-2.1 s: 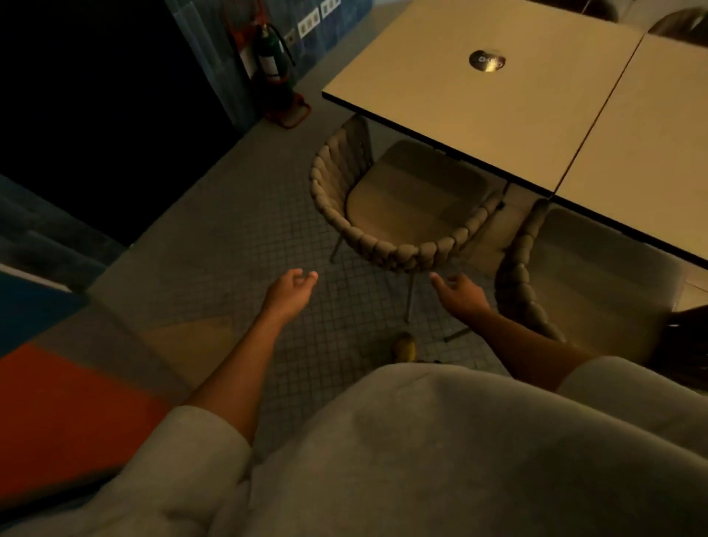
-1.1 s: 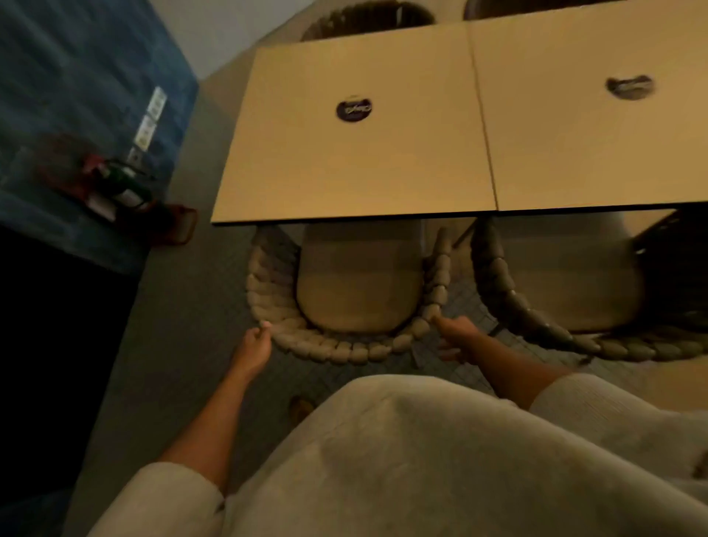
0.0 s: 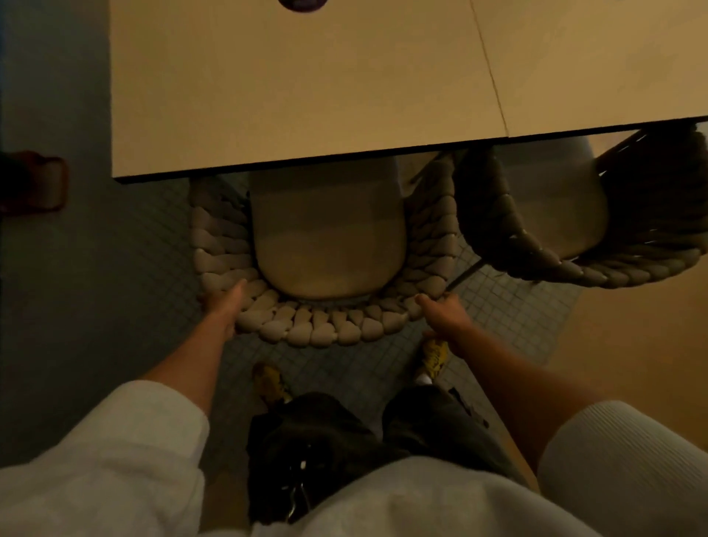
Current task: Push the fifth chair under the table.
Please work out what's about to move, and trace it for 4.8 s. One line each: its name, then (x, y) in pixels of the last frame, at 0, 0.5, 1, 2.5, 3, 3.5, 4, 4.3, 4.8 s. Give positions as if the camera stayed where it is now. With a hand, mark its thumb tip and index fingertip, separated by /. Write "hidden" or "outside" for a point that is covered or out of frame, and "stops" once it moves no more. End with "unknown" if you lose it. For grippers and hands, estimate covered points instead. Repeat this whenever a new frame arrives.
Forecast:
woven beige armchair: (327, 255) (333, 257) (331, 262) (331, 268) (331, 268) (331, 275) (342, 275) (345, 281) (347, 273)
left hand: (243, 277)/(229, 290) (238, 304)/(223, 306) (255, 317)/(251, 314) (240, 316)/(217, 309) (241, 314)/(221, 301) (230, 306)/(209, 303) (249, 315)/(229, 304) (253, 324)/(239, 314) (258, 310)/(242, 305)
right hand: (417, 295)/(438, 296) (420, 282)/(449, 285) (426, 273)/(447, 274) (423, 271)/(434, 283) (426, 272)/(441, 277) (425, 291)/(444, 289) (441, 277)/(460, 281) (445, 283)/(461, 281) (447, 267)/(461, 271)

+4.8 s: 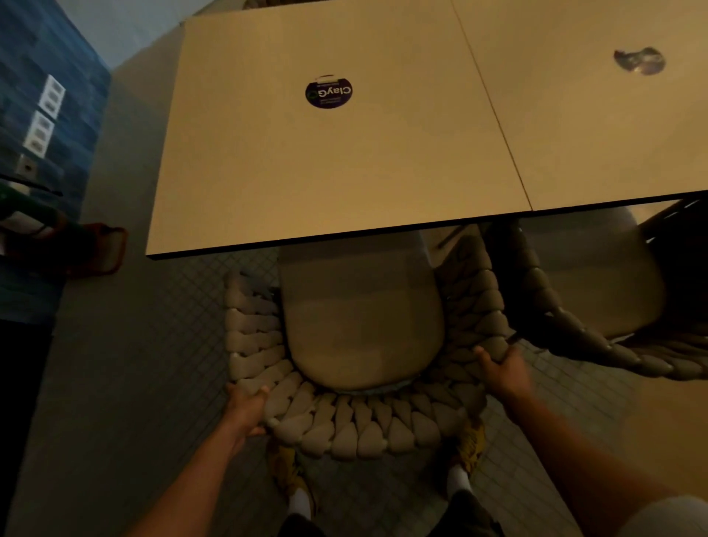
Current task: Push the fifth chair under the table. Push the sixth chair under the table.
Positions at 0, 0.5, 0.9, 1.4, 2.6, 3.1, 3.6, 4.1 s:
woven beige armchair: (365, 348) (361, 347) (360, 346) (357, 350) (351, 338) stops
woven beige armchair: (603, 293) (603, 293) (603, 293) (603, 293) (603, 293) (603, 293) (596, 281) (581, 301)
left hand: (268, 388)/(253, 382) (273, 398)/(257, 408) (276, 408)/(265, 401) unknown
right hand: (474, 347)/(491, 350) (474, 363)/(495, 354) (471, 385)/(496, 369) (466, 386)/(491, 377) (544, 420)/(536, 428) outside outside outside

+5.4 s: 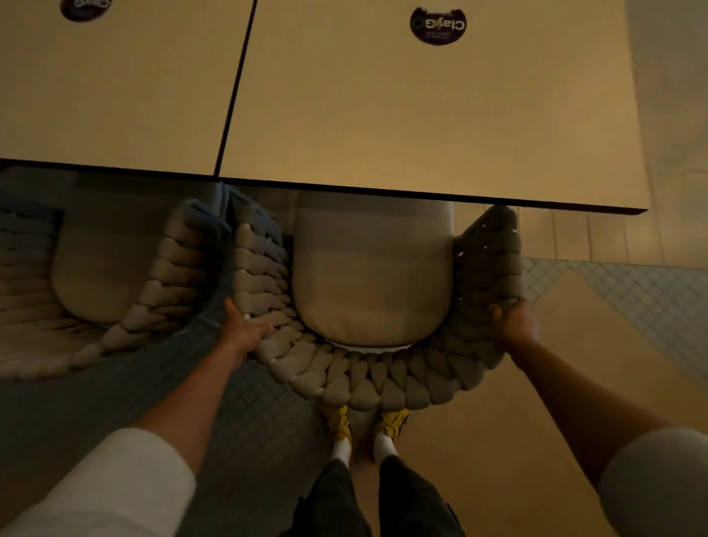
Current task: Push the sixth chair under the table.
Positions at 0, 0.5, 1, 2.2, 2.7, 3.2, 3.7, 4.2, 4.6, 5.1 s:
woven beige armchair: (374, 306) (372, 311) (374, 312) (376, 315) (381, 312) (382, 314) (368, 313) (373, 307) (369, 306) (362, 297)
left hand: (273, 329)/(241, 298) (267, 328)/(242, 299) (268, 331)/(239, 303) (270, 335)/(244, 308) (274, 332)/(242, 302) (272, 331)/(243, 302) (272, 334)/(242, 303) (272, 332)/(232, 297) (311, 353)/(295, 323) (494, 387)/(475, 349)
right hand: (493, 308)/(512, 311) (486, 331)/(511, 317) (481, 337)/(511, 320) (492, 340)/(523, 323) (482, 344)/(495, 320) (469, 342)/(499, 319) (492, 322)/(532, 318) (487, 342)/(530, 318) (486, 374)/(523, 356) (598, 411)/(614, 393)

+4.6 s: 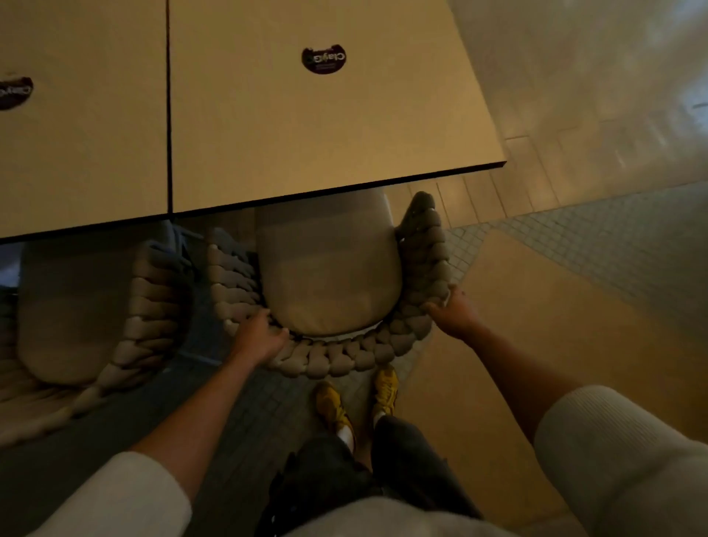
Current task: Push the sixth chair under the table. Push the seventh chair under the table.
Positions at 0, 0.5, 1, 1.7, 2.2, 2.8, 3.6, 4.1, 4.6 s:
left hand: (289, 332)/(269, 314) (429, 308)/(411, 289) (534, 240)/(504, 232) (508, 31)/(475, 30) outside outside outside outside outside
right hand: (425, 306)/(450, 287) (504, 305)/(516, 293) (611, 221)/(608, 217) (569, 29)/(569, 23) outside outside outside outside outside

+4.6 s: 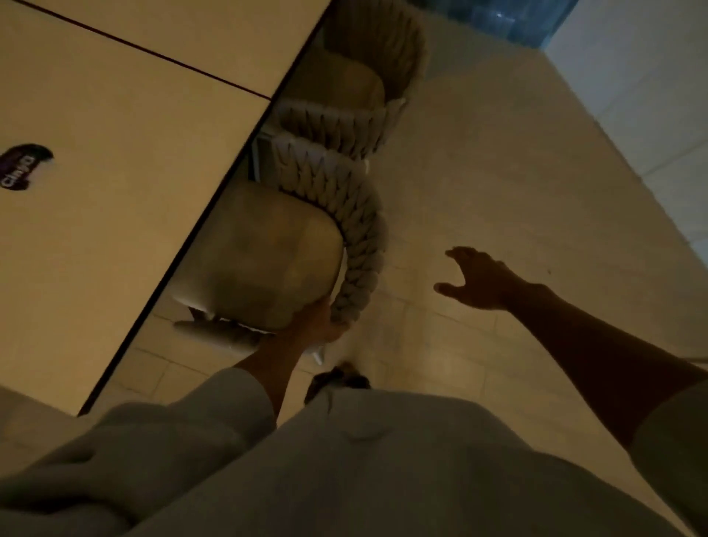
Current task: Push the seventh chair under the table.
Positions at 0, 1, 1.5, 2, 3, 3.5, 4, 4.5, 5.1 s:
woven beige armchair: (282, 249) (296, 260) (299, 264) (300, 266) (300, 269) (296, 269) (294, 264) (300, 275) (307, 267)
left hand: (351, 323)/(329, 308) (376, 297)/(346, 291) (387, 293)/(361, 296) (307, 322)/(279, 348) (281, 336)/(273, 352) (276, 338)/(266, 352) (277, 332)/(268, 346) (292, 341)/(283, 357) (283, 345)/(278, 360)
right hand: (435, 286)/(448, 248) (401, 236)/(369, 220) (396, 237)/(374, 228) (353, 191)/(353, 165) (359, 185)/(367, 178) (355, 185)/(363, 179) (351, 178)/(359, 171) (359, 188)/(365, 181) (363, 193)/(371, 180)

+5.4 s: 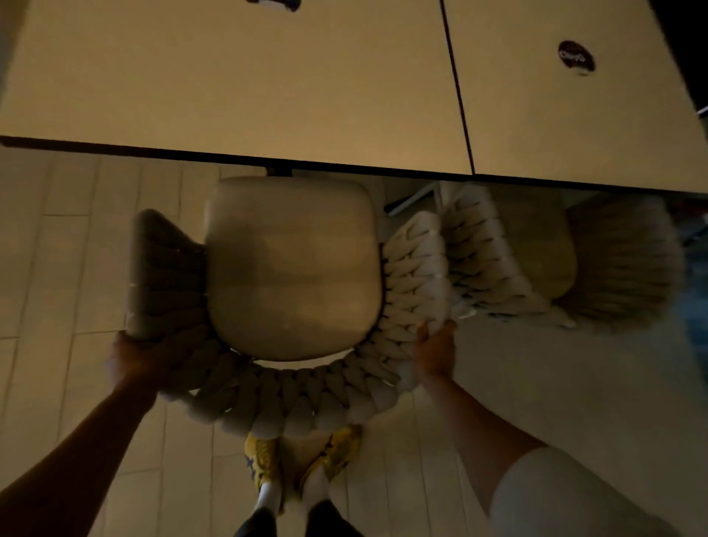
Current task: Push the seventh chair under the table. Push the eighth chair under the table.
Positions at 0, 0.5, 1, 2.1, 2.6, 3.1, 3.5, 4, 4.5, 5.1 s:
woven beige armchair: (293, 303) (299, 295) (297, 292) (340, 265) stops
woven beige armchair: (553, 257) (553, 257) (553, 257) (553, 257) (553, 257) (550, 252) (547, 257) (552, 265) (559, 272) (563, 284)
left hand: (193, 333)/(164, 333) (193, 327)/(162, 326) (208, 308)/(151, 307) (577, 400)/(554, 369) (642, 339)/(600, 323) (532, 265)/(490, 263) (517, 263)/(485, 263) (524, 270)/(501, 265) (540, 286)/(521, 286) (538, 295)/(518, 294)
right hand: (423, 325)/(440, 326) (429, 313)/(452, 309) (425, 313)/(455, 305) outside/(699, 448) outside outside (690, 284)/(692, 291) (671, 249)/(676, 255) (670, 248)/(676, 253) (676, 273)/(682, 275)

